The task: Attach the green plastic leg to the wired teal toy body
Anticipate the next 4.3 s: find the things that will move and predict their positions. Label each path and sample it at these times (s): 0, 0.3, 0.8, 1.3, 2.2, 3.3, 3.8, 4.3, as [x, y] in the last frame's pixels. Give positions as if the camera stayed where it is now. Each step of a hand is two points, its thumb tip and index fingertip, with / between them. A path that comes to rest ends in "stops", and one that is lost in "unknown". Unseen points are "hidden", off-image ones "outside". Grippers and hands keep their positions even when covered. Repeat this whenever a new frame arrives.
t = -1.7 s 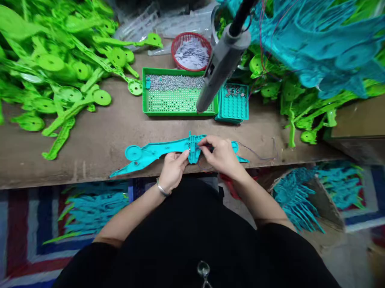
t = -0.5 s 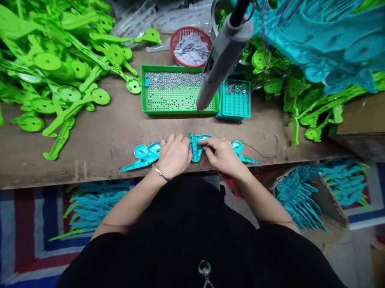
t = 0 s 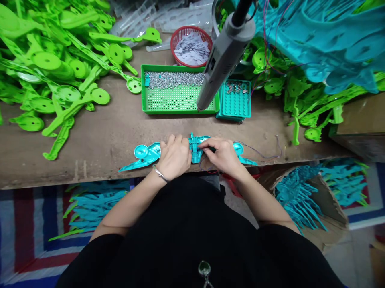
thin red and blue wire: [199, 146] [198, 147] [192, 146] [186, 151] [192, 148] [192, 143] [191, 144] [137, 144]
left hand: [189, 150]/[187, 148] [190, 153]/[188, 150] [183, 146]/[183, 146] [177, 153]/[177, 154] [185, 149]/[185, 151] [186, 147]/[189, 144] [183, 147]/[187, 146] [121, 141]/[114, 141]
right hand: [204, 147]/[198, 149] [203, 147]/[197, 150] [203, 150]/[196, 147] [205, 144]/[201, 137] [205, 143]/[203, 136] [206, 142]/[203, 133] [208, 139]/[203, 133] [214, 131]/[208, 131]

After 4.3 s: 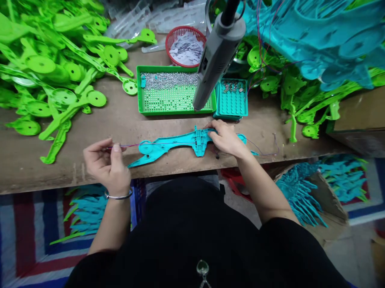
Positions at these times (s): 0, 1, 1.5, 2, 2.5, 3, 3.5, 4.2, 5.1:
thin red and blue wire: [134, 146] [136, 147] [138, 146] [137, 146] [135, 147] [128, 147] [131, 144] [126, 146] [146, 136]
right hand: [211, 131]/[206, 130] [223, 140]/[221, 142] [263, 151]/[255, 144] [258, 133]/[256, 129] [215, 148]/[215, 148] [213, 140]/[213, 135] [240, 143]/[239, 131] [229, 135]/[222, 134] [212, 136]/[209, 137]

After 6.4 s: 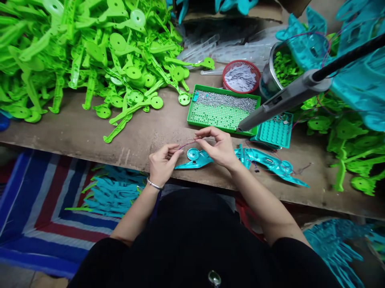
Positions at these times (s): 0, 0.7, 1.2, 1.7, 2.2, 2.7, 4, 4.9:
green plastic leg: [135, 108] [135, 108] [135, 108] [135, 108] [135, 108] [138, 110] [174, 151] [178, 152]
thin red and blue wire: [189, 142] [192, 144] [188, 142] [180, 140] [192, 140] [201, 134] [207, 140] [209, 143]
left hand: [182, 151]/[180, 146] [184, 152]/[180, 143] [184, 152]/[181, 144] [183, 151]/[179, 142] [173, 138]/[171, 127] [141, 106]/[142, 102] [185, 161]/[196, 153] [186, 163]/[198, 164]
right hand: [196, 139]/[196, 135] [200, 143]/[199, 142] [198, 149]/[194, 138] [182, 147]/[185, 150] [194, 146]/[194, 147] [201, 144]/[200, 146] [206, 145]/[206, 148] [209, 149]/[208, 151]

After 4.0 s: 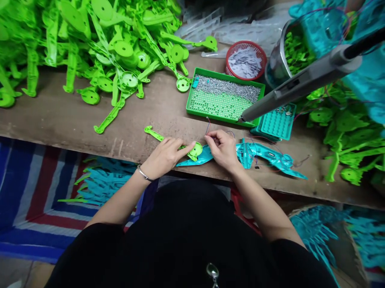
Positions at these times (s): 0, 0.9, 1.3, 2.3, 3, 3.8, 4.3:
thin red and blue wire: [207, 130] [210, 134] [208, 132] [185, 140] [186, 136] [184, 137] [183, 140]
left hand: [183, 153]/[196, 144] [185, 154]/[197, 156] [193, 171]/[197, 141] [191, 165]/[183, 151] [192, 165]/[182, 152] [179, 153]/[163, 137] [185, 148]/[176, 144]
right hand: [206, 136]/[206, 139] [209, 140]/[208, 142] [208, 140]/[206, 142] [187, 147]/[187, 151] [184, 143]/[186, 147] [180, 145]/[182, 148] [183, 144]/[186, 148]

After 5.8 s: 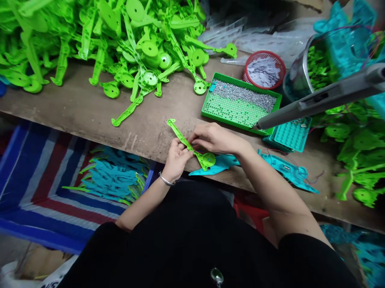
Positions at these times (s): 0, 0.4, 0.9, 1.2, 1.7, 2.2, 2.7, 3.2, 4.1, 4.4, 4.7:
left hand: [196, 151]/[185, 141] [191, 145]/[183, 138] [191, 144]/[182, 136] [190, 144]/[182, 137] [188, 140]/[181, 139] stops
right hand: [194, 142]/[190, 146] [188, 140]/[184, 143] [183, 136]/[176, 140] [182, 135]/[175, 137] [184, 135]/[176, 132] [183, 132]/[175, 132] [183, 133]/[177, 133] [185, 133]/[178, 130] [185, 134]/[180, 133] [184, 133]/[179, 132] [184, 136]/[179, 135]

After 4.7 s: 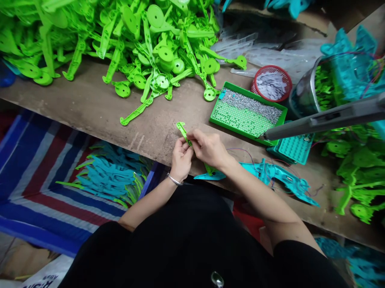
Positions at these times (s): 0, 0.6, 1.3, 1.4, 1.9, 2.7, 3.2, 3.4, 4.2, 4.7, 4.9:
teal toy body: [260, 170] [260, 170] [260, 170] [260, 170] [260, 170] [260, 170] [260, 170] [260, 170] [266, 170] [270, 168] [272, 168]
green plastic leg: [192, 146] [194, 146] [196, 149] [197, 149] [196, 149] [197, 151] [198, 150] stops
thin red and blue wire: hidden [198, 146] [203, 156] [203, 157] [204, 157] [204, 157] [207, 157] [208, 157] [224, 162] [230, 162] [231, 161]
left hand: [197, 144]/[190, 140] [197, 143]/[190, 140] [206, 155]/[194, 142] [205, 155]/[194, 142] [207, 154]/[194, 141] [209, 158]/[183, 133] [209, 156]/[180, 131] [211, 165]/[205, 142] [222, 179]/[228, 167] [225, 177]/[229, 164] [224, 177]/[230, 165]
right hand: [192, 140]/[188, 138] [204, 142]/[193, 136] [210, 164]/[207, 160] [209, 166]/[205, 160] [211, 167]/[207, 164] [216, 172]/[213, 166] [224, 164]/[221, 166] [223, 163]/[220, 165] [230, 162]/[228, 164] [240, 166]/[232, 167] [240, 165]/[234, 166]

